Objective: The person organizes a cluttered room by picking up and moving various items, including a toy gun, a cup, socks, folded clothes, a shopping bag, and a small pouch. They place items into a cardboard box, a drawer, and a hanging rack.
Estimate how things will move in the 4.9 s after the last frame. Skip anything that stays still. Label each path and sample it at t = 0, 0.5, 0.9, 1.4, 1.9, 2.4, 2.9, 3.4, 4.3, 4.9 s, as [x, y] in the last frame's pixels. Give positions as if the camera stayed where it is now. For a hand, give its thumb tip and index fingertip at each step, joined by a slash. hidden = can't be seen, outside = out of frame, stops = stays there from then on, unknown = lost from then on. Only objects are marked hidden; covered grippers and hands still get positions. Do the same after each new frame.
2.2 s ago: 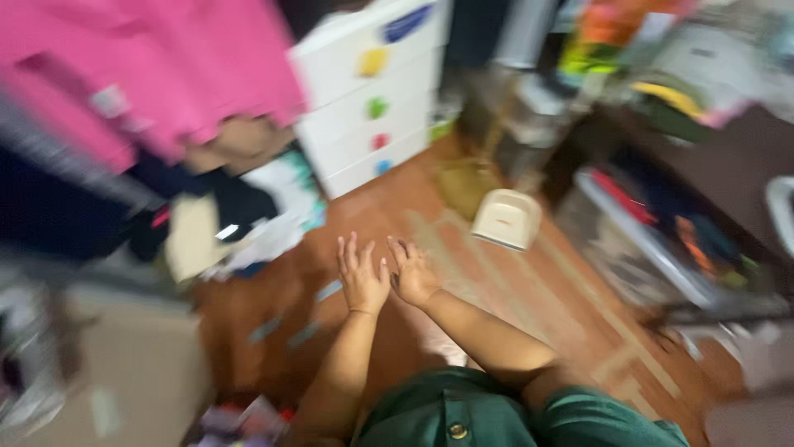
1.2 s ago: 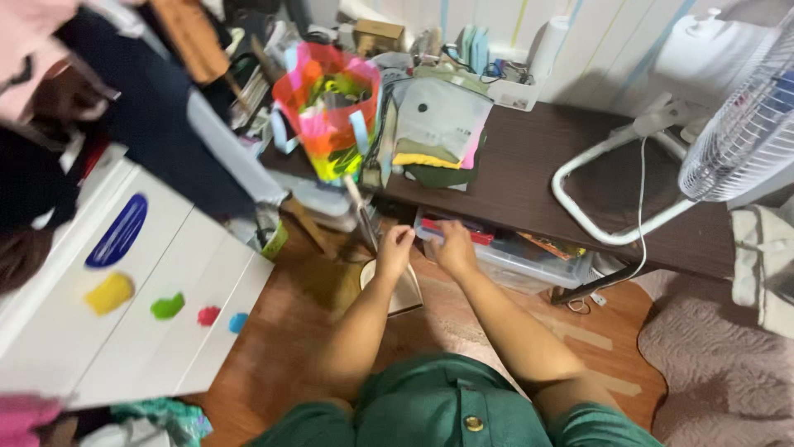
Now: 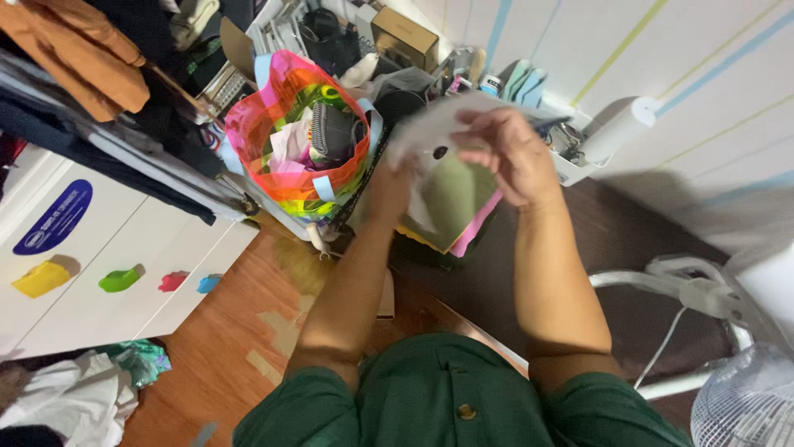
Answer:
translucent plastic bag: [444, 143] [291, 226] [200, 371] [344, 289] stops
stack of folded shirts, green on top: [453, 199] [453, 199] [453, 199] [453, 199] [465, 180] [465, 217] [471, 241] [374, 300] outside outside
left hand: [418, 156]/[412, 154] [279, 243]/[288, 237] [244, 337]/[248, 335] [406, 234]/[398, 225] [452, 218]/[421, 192] [412, 201]/[414, 212] [426, 247]/[445, 251] [322, 352]/[335, 331] outside outside
right hand: [501, 128]/[484, 124] [468, 146]/[465, 149] [365, 213]/[368, 215] [518, 176]/[516, 180] [511, 198]/[490, 203] [519, 199]/[503, 206] [477, 206]/[457, 205] [401, 296]/[385, 290] outside outside

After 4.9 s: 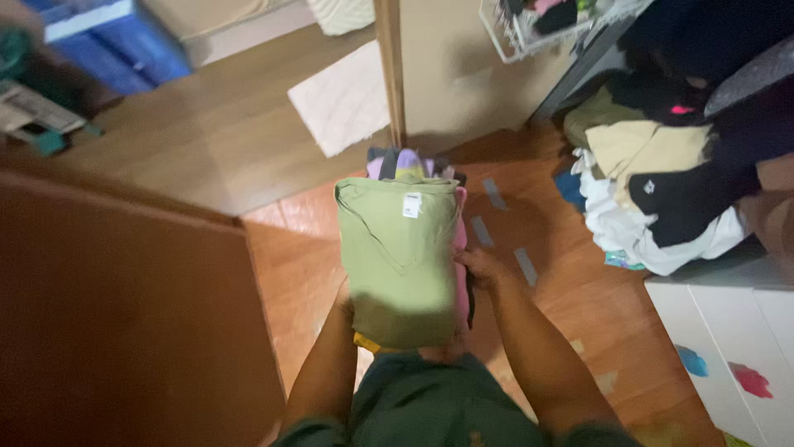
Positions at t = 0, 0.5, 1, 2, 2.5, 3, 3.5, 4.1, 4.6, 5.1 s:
stack of folded shirts, green on top: [401, 258] [400, 192] [411, 190] stops
left hand: [365, 235]/[398, 235] [356, 180]/[380, 194] [367, 170]/[378, 176] [508, 265]/[533, 244] outside outside outside outside outside outside
right hand: [449, 249]/[445, 245] [436, 184]/[440, 171] [449, 184]/[456, 171] [524, 258]/[565, 242] outside outside outside outside outside outside

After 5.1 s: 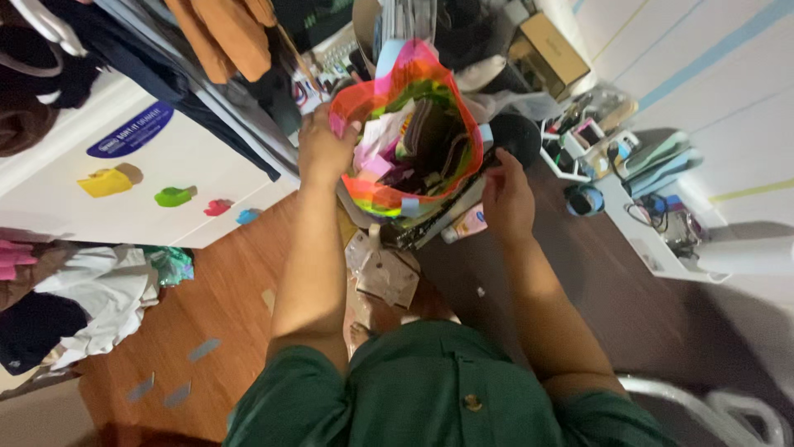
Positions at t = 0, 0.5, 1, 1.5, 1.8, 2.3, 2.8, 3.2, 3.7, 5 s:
neon tote bag with blue handles: [407, 134] [425, 149] [434, 132] [402, 140] [402, 140] [408, 173] [328, 211] [256, 244] [164, 333] [205, 285]
left hand: [355, 123]/[328, 101] [374, 168]/[385, 165] [424, 147]/[412, 130] [315, 131]/[324, 137] [326, 120]/[330, 116] [454, 128]/[448, 82] unknown
right hand: [485, 180]/[492, 155] [422, 191]/[443, 160] [427, 184]/[436, 153] [496, 129]/[515, 102] [489, 117]/[493, 107] [448, 56]/outside [414, 197]/[411, 185] [373, 219]/[372, 201] [182, 295]/[156, 229] [187, 152]/[184, 146]

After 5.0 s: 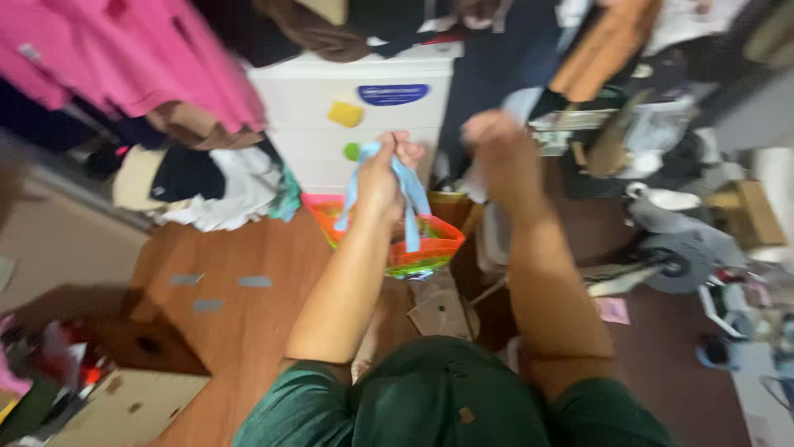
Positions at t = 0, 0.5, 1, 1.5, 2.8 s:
neon tote bag with blue handles: [397, 238] [468, 200] [478, 204] [458, 216] [187, 337]
pale pink clothes hanger: hidden hidden hidden outside [245, 250]
left hand: [387, 133]/[404, 134] [442, 82]/[452, 81] [463, 91]/[474, 90] [422, 105]/[433, 100] [88, 220]/[121, 221]
right hand: [485, 133]/[480, 128] outside outside outside/[754, 1] [292, 260]/[277, 245]

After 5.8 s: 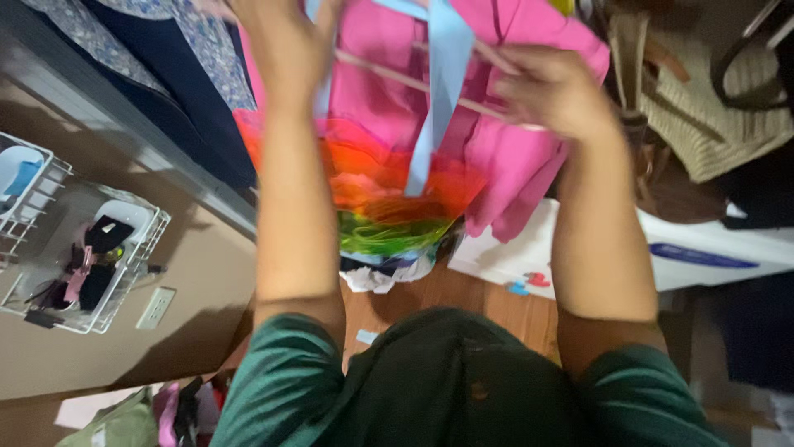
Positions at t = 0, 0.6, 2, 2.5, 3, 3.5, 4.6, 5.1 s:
neon tote bag with blue handles: [378, 186] [437, 171] stops
pale pink clothes hanger: [416, 68] [462, 45] hidden hidden hidden hidden hidden hidden
left hand: outside [394, 60]/[351, 33] outside outside outside outside outside outside
right hand: [501, 91]/[494, 58] [659, 109]/[762, 75] outside outside outside outside [569, 434]/[557, 428] outside

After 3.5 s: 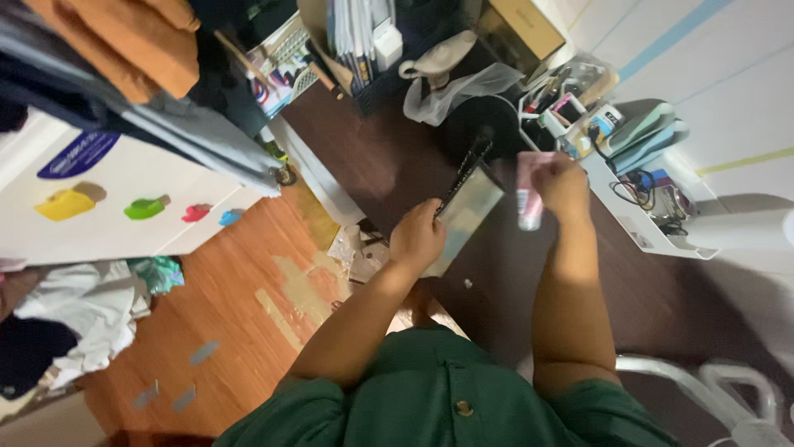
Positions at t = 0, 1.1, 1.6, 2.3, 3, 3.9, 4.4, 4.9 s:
flat pouch with black zipper: [462, 214] outside outside outside outside outside outside outside
pink lotion tube: [532, 189] [139, 378] outside outside outside outside outside outside
left hand: [436, 219]/[434, 197] outside outside outside outside outside outside outside
right hand: [540, 171]/[542, 170] [104, 373]/[104, 372] outside outside outside outside outside outside

